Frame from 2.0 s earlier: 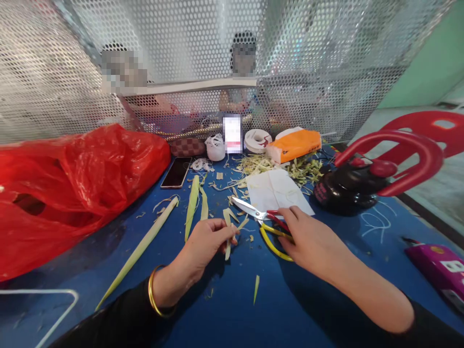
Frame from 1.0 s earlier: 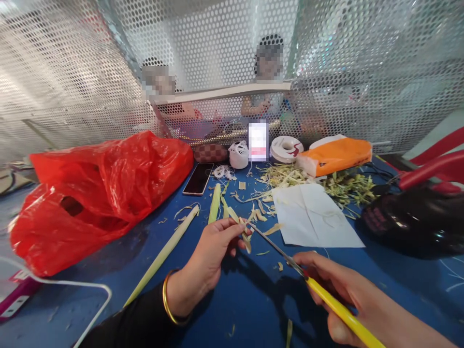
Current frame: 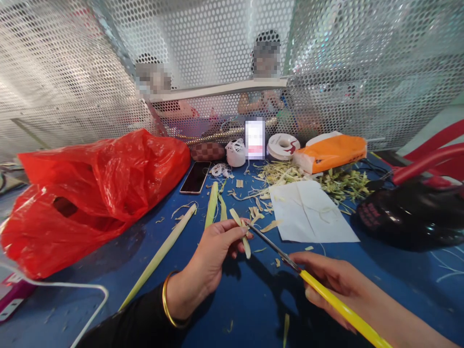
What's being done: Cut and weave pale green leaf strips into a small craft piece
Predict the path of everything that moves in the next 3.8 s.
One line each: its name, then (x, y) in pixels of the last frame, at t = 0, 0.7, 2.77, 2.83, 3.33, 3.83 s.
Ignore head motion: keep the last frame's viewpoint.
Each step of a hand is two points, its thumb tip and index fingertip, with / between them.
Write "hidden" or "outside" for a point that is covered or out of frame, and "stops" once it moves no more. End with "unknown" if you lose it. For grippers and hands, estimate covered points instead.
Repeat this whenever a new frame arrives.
small woven pale green leaf craft: (242, 229) (241, 228) (235, 222) (235, 222) (237, 224) (237, 225)
right hand: (292, 290)/(279, 268) (290, 293)/(278, 266) (317, 287)/(288, 269) (317, 285)/(288, 269) (311, 281)/(283, 275) (308, 278)/(283, 279)

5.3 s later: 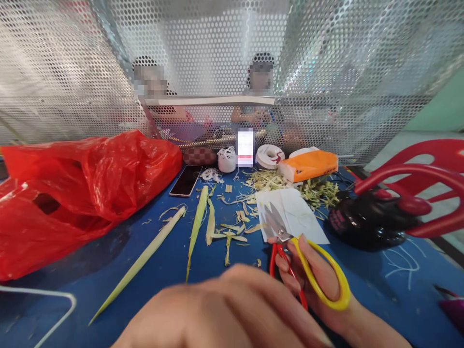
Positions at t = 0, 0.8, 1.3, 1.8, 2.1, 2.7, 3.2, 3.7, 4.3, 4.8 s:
scissors with red and yellow handles: (286, 241) (285, 240) (286, 240) (285, 239) (284, 240) (285, 242) (280, 250) (280, 249) (283, 248) (284, 248)
small woven pale green leaf craft: (228, 241) (228, 241) (228, 241) (228, 241) (228, 240) (258, 267) (272, 273) (270, 272) (272, 271) (270, 263)
right hand: (294, 234)/(273, 243) (292, 235)/(275, 242) (293, 234)/(276, 242) (294, 236)/(274, 242) (292, 238)/(273, 242) (278, 264)/(269, 242) (269, 280)/(268, 272) (269, 281)/(267, 274) (270, 276)/(265, 254) (270, 277)/(265, 262)

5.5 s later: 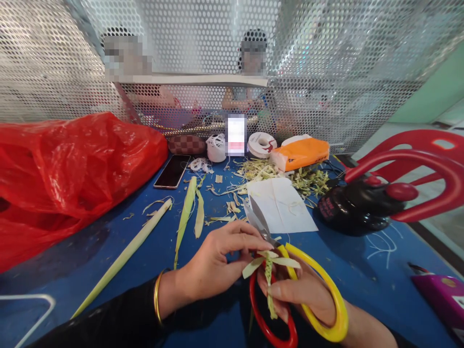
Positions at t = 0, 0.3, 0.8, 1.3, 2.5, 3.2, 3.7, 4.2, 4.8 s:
scissors with red and yellow handles: (274, 246) (271, 255) (274, 245) (274, 243) (283, 245) (281, 258) (279, 268) stops
small woven pale green leaf craft: (269, 266) (270, 277) (267, 260) (258, 272) (247, 237) (233, 215) stops
left hand: (257, 257)/(275, 252) (264, 272)/(278, 271) (259, 248)/(259, 251) (264, 257)/(260, 242) (254, 241)/(252, 242) (235, 215)/(235, 217) (234, 218)/(237, 222) (234, 218)/(237, 225) (235, 219)/(238, 226)
right hand: (267, 291)/(267, 295) (268, 304)/(265, 308) (275, 288)/(264, 277) (258, 273)/(260, 271) (278, 267)/(266, 235) unknown

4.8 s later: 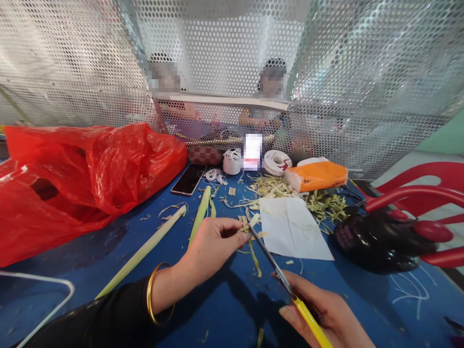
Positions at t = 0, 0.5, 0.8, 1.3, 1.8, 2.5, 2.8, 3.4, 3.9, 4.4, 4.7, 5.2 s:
scissors with red and yellow handles: (292, 294) (300, 281) (299, 284) (294, 291) (289, 295) (289, 297) (289, 296) (301, 278) (297, 286) (292, 292) (291, 295) (289, 297)
small woven pale green leaf craft: (247, 232) (248, 235) (248, 229) (244, 231) (240, 234) (237, 234) (238, 233) (241, 231) (233, 227) (233, 223) (234, 226) (238, 234)
left hand: (251, 234)/(252, 241) (255, 235)/(254, 235) (257, 233)/(249, 232) (249, 231)/(244, 232) (243, 238)/(238, 235) (242, 238)/(235, 235) (241, 236)/(235, 233) (250, 222)/(244, 231) (241, 220)/(241, 221) (241, 224)/(238, 222) (242, 227)/(238, 225) (247, 238)/(241, 233)
right hand: (281, 305)/(270, 288) (312, 317)/(276, 265) (313, 319)/(274, 264) (300, 326)/(267, 271) (281, 321)/(265, 282) (279, 321)/(267, 284) (280, 319)/(270, 298) (321, 312)/(277, 262) (301, 326)/(279, 261) (290, 337)/(276, 268) (284, 333)/(276, 270) (277, 324)/(274, 272)

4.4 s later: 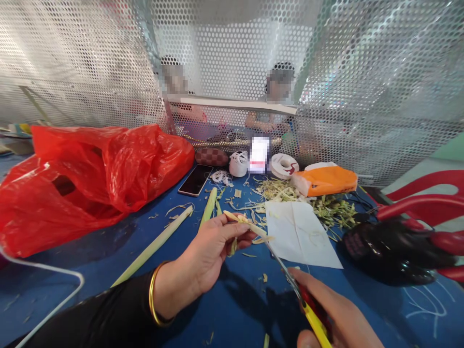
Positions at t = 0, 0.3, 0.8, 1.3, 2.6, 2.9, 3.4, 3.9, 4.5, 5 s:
scissors with red and yellow handles: (300, 298) (299, 301) (296, 303) (295, 303) (298, 304) (310, 290) (316, 291) (309, 299) (309, 302) (308, 292)
small woven pale green leaf craft: (241, 225) (241, 228) (245, 236) (247, 239) (248, 239) (248, 243) (256, 242) (259, 250) stops
left hand: (248, 226)/(245, 224) (249, 229)/(246, 228) (255, 240)/(249, 235) (259, 245)/(252, 241) (258, 242)/(254, 239) (260, 242)/(258, 241) (261, 243)/(256, 246) (264, 249)/(268, 255) (263, 249)/(266, 258) (265, 242)/(264, 253)
right hand: (299, 344)/(283, 273) (291, 340)/(283, 275) (284, 330)/(281, 277) (284, 330)/(282, 274) (293, 319)/(288, 275) (298, 304)/(291, 269) (321, 323)/(294, 268) (301, 328)/(288, 286) (300, 322)/(285, 289) (298, 303)/(291, 276)

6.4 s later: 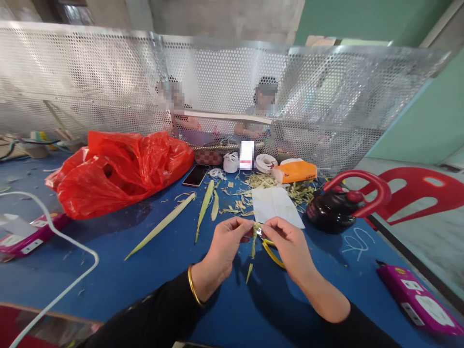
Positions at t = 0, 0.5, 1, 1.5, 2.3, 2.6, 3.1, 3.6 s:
small woven pale green leaf craft: (255, 234) (253, 232) (257, 234) (252, 223) (252, 227) stops
left hand: (255, 221)/(252, 230) (253, 221)/(250, 228) (264, 231)/(261, 236) (259, 224)/(252, 230) (261, 226)/(255, 233) (262, 225)/(256, 232) (264, 228)/(258, 239) (261, 228)/(254, 235)
right hand: (261, 225)/(265, 235) (262, 224)/(264, 233) (261, 227)/(264, 232) (253, 234)/(259, 241) (252, 238)/(260, 245) (253, 236)/(259, 246) (258, 231)/(262, 244) (253, 236)/(259, 242)

